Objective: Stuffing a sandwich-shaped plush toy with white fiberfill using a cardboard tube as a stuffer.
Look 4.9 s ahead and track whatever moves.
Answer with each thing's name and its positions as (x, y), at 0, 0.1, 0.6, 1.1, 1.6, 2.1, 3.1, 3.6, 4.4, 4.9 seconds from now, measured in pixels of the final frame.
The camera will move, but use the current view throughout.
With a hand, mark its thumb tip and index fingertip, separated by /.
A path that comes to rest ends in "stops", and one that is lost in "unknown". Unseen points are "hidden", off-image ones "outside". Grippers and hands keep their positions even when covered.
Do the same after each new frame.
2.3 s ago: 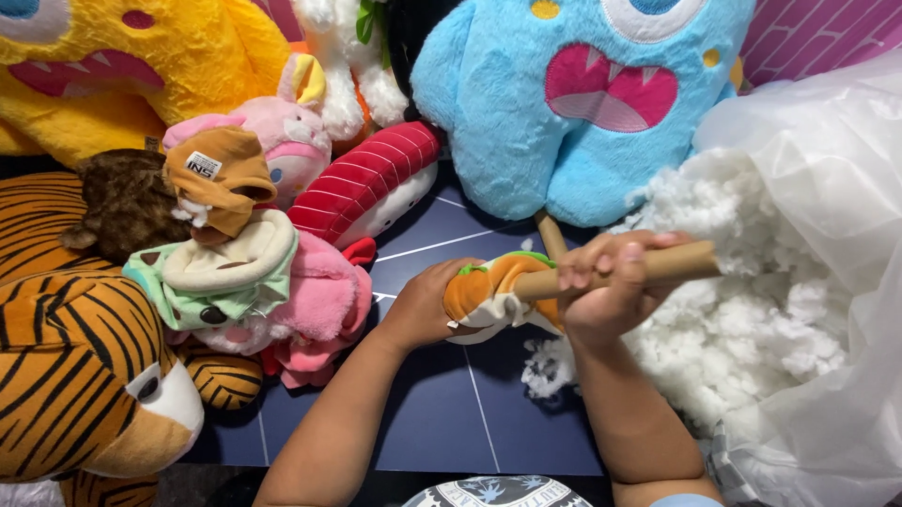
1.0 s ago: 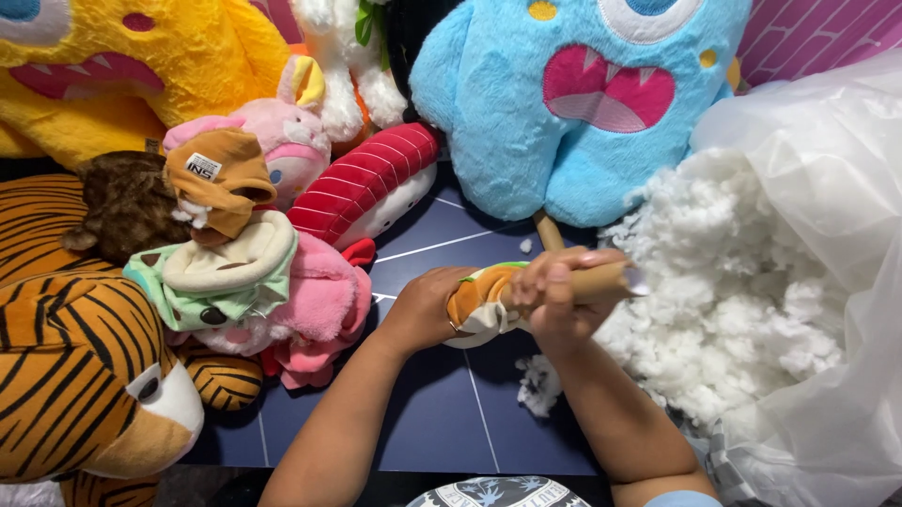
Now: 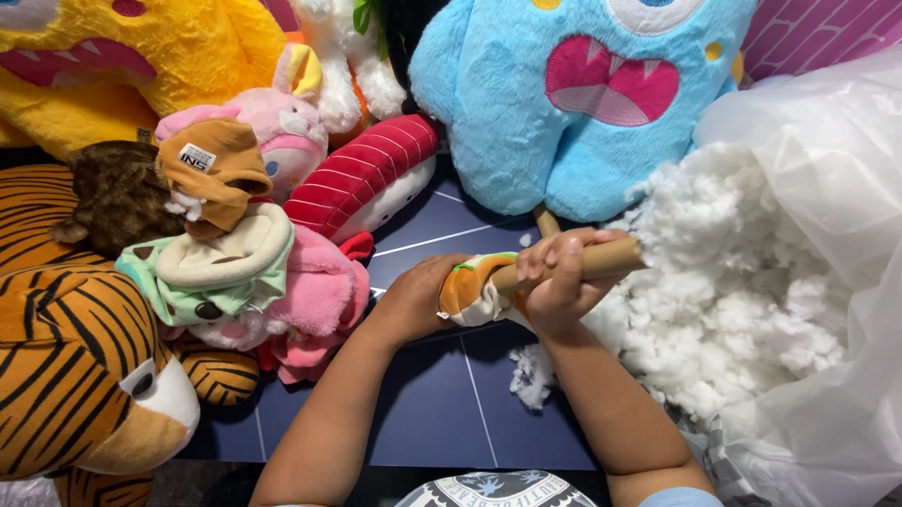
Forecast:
sandwich-shaped plush toy: (476, 289) (474, 291) (481, 293) (487, 287) (488, 282) (475, 252) (460, 240) (470, 254) (471, 246) (469, 246)
cardboard stuffing tube: (572, 265) (560, 282) (568, 277) (591, 264) (600, 280) (729, 298) (542, 204) (546, 233) hidden hidden
clump of white fiberfill: (536, 372) (536, 372) (536, 372) (536, 372) (536, 372) (536, 372) (536, 372) (536, 372) (556, 336) (559, 303)
left hand: (462, 326)/(473, 260) (467, 333)/(478, 258) (464, 335)/(475, 250) (469, 313)/(474, 256) (470, 305)/(464, 270) (464, 289)/(437, 257) (462, 282)/(411, 231) (475, 294)/(429, 234) (461, 301)/(423, 235) (461, 300)/(423, 234)
right hand: (577, 243)/(595, 238) (543, 258)/(567, 256) (549, 250)/(573, 249) (598, 238)/(615, 234) (601, 256)/(626, 253) (859, 356)/(859, 305) (553, 211)/(578, 192) (526, 237)/(532, 211) (527, 312)/(535, 272) (551, 268)/(520, 258)

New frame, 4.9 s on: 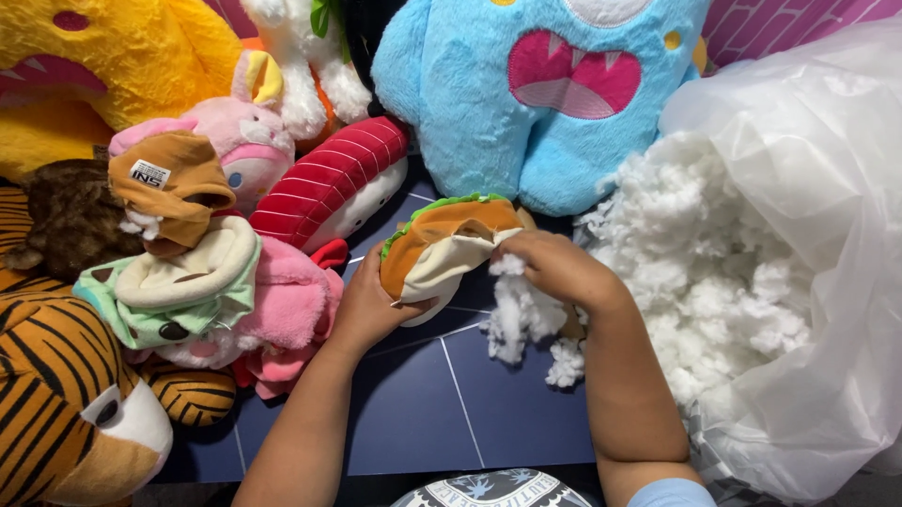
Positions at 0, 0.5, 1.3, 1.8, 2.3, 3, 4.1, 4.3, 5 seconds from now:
clump of white fiberfill: (521, 307) (536, 308) (517, 308) (529, 288) (532, 254) (531, 251) (524, 272) (516, 309) (516, 309)
right hand: (526, 267)/(494, 258) (537, 281)/(519, 262) (504, 301)/(492, 298) (517, 280)/(494, 257) (523, 249)/(514, 189) (529, 259)/(534, 198) (499, 279)/(506, 213) (503, 230)/(521, 224) (436, 273)/(434, 238)

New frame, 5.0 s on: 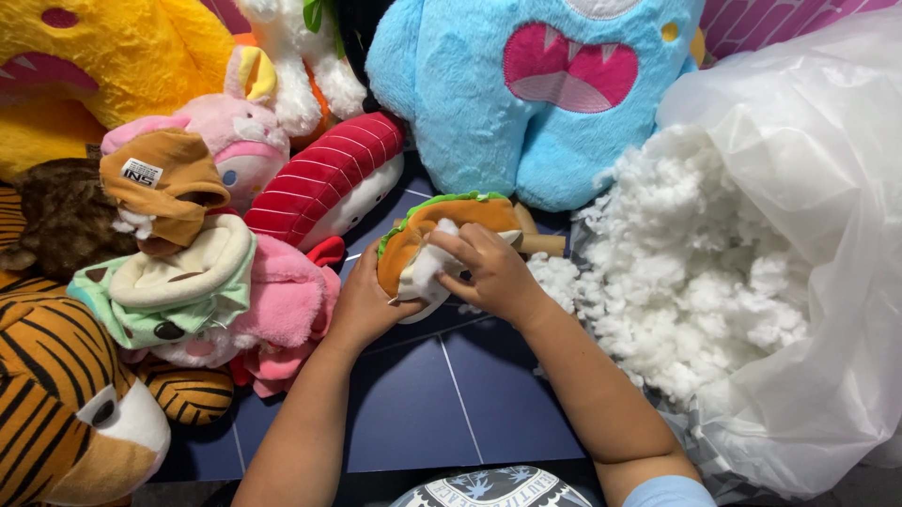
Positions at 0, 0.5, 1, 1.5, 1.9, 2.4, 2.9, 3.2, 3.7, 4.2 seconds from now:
sandwich-shaped plush toy: (434, 246) (449, 251) (452, 251) (451, 254) (456, 258) (453, 257) (452, 257) (451, 256) (454, 256) (450, 262)
left hand: (431, 305)/(392, 236) (438, 312)/(409, 244) (438, 318)/(418, 249) (434, 317)/(409, 245) (440, 315)/(415, 246) stops
right hand: (432, 269)/(429, 234) (488, 232)/(478, 221) (431, 260)/(446, 230) (490, 249)/(460, 216) (496, 277)/(472, 253) (509, 259)/(503, 242) (506, 242)/(491, 229) (516, 238)/(530, 247) (480, 265)/(463, 263) (484, 259)/(485, 241)

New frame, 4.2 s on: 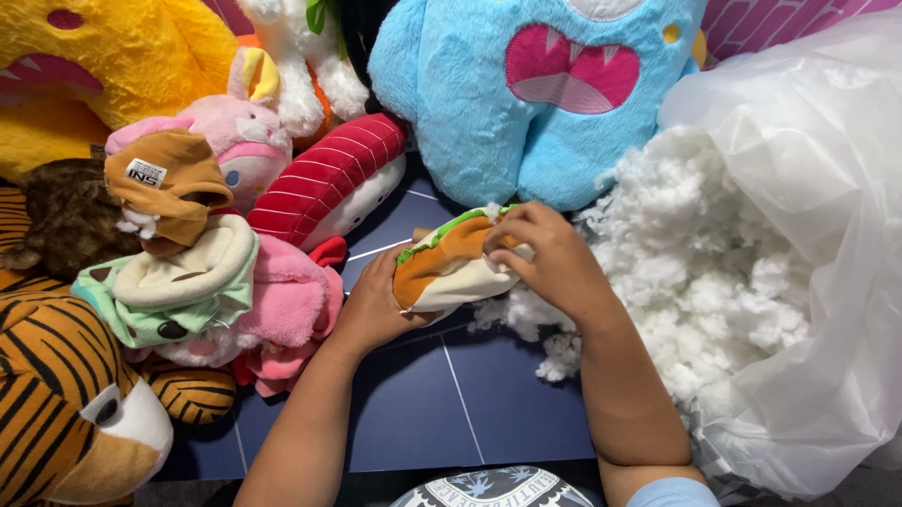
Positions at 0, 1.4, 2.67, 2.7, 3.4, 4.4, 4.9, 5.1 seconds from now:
sandwich-shaped plush toy: (452, 262) (454, 259) (449, 245) stops
clump of white fiberfill: (521, 311) (521, 311) (483, 329) (480, 328) (487, 304) (524, 312) (544, 318) (541, 311)
left hand: (444, 314)/(419, 243) (438, 316)/(413, 244) (441, 298)/(400, 232) stops
right hand: (486, 258)/(487, 241) (413, 306)/(463, 305) (503, 352)/(486, 284) (501, 354)/(484, 291) (507, 308)/(494, 259) (495, 286)/(490, 294) (520, 321)/(465, 263) (524, 334)/(473, 241)

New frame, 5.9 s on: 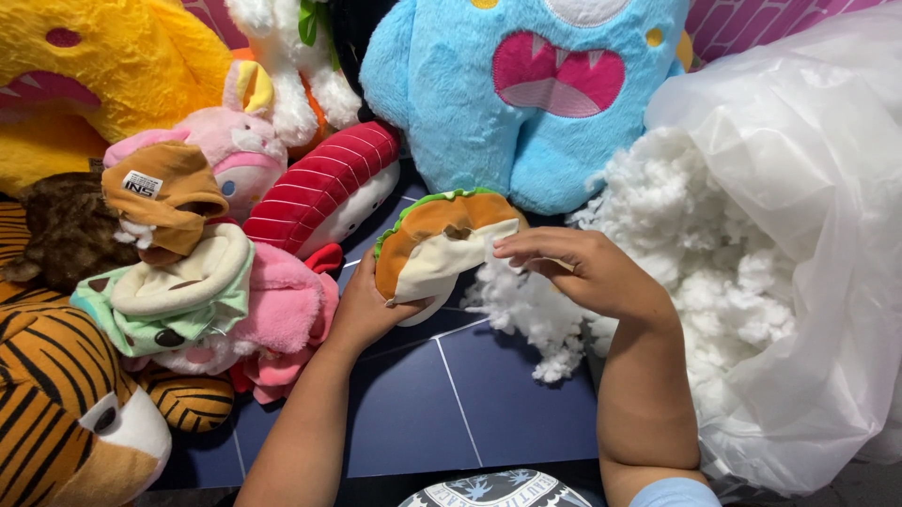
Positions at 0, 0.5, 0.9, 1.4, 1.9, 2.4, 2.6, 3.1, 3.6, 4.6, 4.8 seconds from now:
sandwich-shaped plush toy: (440, 249) (439, 249) (441, 250) (427, 255) (443, 256) (418, 271) (416, 278) (435, 299) (434, 293) (433, 274) (436, 274)
clump of white fiberfill: (527, 307) (498, 330) (490, 327) (463, 232) (451, 269) (437, 293) (437, 292) (451, 326) (461, 286) (469, 260) (464, 264)
left hand: (436, 304)/(393, 238) (434, 304)/(390, 238) (435, 301)/(392, 236) (433, 304)/(392, 238) (437, 331)/(414, 254) (392, 281)/(398, 274) (374, 273)/(399, 268) (424, 297)/(430, 258) (425, 295)/(422, 275) (429, 290)/(420, 260) (421, 286)/(426, 276)
right hand: (530, 260)/(496, 251) (483, 336)/(496, 305) (498, 306)/(469, 310) (495, 241)/(474, 233) (454, 266)/(420, 252) (438, 289)/(417, 254) (439, 287)/(406, 290) (440, 312)/(468, 318) (464, 320)/(454, 262) (462, 278)/(457, 252) (457, 282)/(447, 276)

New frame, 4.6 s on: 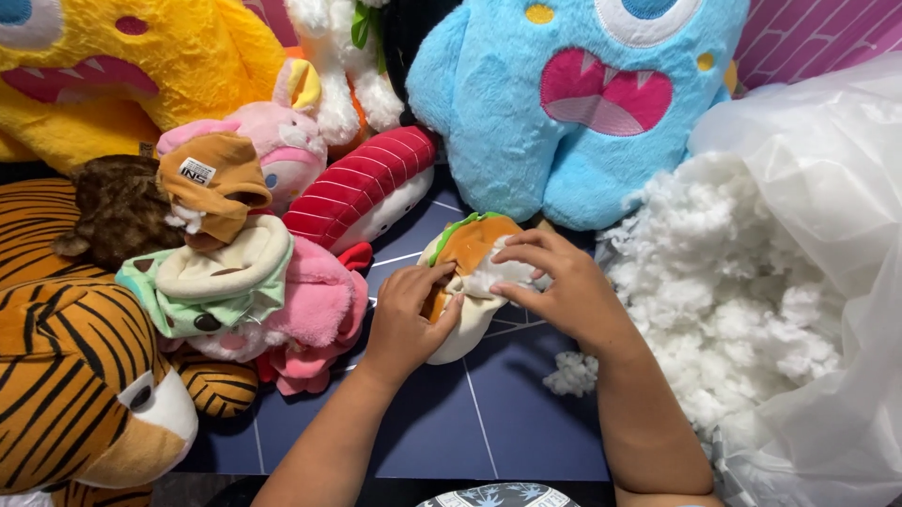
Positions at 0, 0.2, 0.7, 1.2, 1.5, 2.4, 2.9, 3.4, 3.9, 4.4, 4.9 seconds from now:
sandwich-shaped plush toy: (465, 282) (467, 282) (465, 281) (461, 285) (457, 290) (473, 293) (466, 309) (461, 304) (459, 306) (460, 309) (468, 312)
clump of white fiberfill: (505, 270) (495, 274) (501, 261) (486, 265) (483, 273) (476, 294) (486, 284) (496, 274) (498, 287) hidden hidden
left hand: (460, 297)/(453, 267) (452, 292)/(458, 283) (464, 301)/(451, 269) (443, 281)/(449, 270) (444, 294)/(459, 293) (433, 298)/(424, 305) (433, 293)/(413, 303) (413, 286)/(393, 296) (421, 292)/(402, 300) (413, 291)/(393, 302) (435, 302)/(416, 307)
right hand: (496, 288)/(493, 262) (486, 291)/(478, 285) (470, 293)/(456, 278) (493, 282)/(489, 249) (461, 301)/(458, 305) (481, 305)/(458, 277) (465, 302)/(482, 307) (463, 326)/(454, 313) (460, 318)/(442, 319) (479, 301)/(476, 287) (474, 316)/(472, 307)

